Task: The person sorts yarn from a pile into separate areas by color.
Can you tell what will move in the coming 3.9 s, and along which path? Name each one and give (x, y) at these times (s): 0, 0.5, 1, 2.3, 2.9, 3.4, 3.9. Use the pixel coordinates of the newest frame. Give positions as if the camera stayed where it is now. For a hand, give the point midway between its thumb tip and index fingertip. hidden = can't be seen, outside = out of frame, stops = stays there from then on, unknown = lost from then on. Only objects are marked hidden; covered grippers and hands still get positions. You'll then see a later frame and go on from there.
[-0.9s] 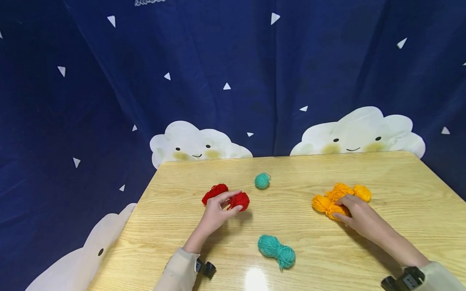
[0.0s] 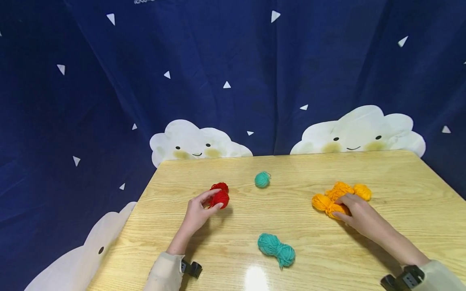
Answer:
red yarn ball: (220, 200) (215, 204) (210, 206) stops
left hand: (223, 197) (219, 201) (215, 204) stops
right hand: (335, 210) (335, 210) (334, 209) (319, 211) (308, 216) (299, 220) (288, 234)

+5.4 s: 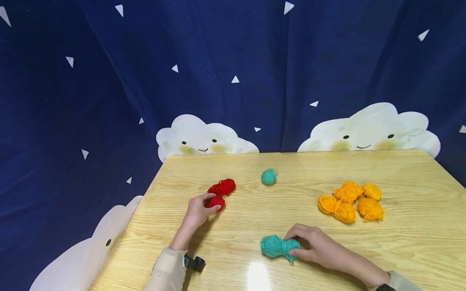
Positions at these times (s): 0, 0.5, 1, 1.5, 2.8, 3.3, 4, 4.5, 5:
teal yarn skein tied in the middle: (280, 247) (279, 245) (280, 236) (279, 223) (275, 194) stops
right hand: (287, 247) (288, 243) (288, 234) (286, 222) (281, 193) (282, 190) stops

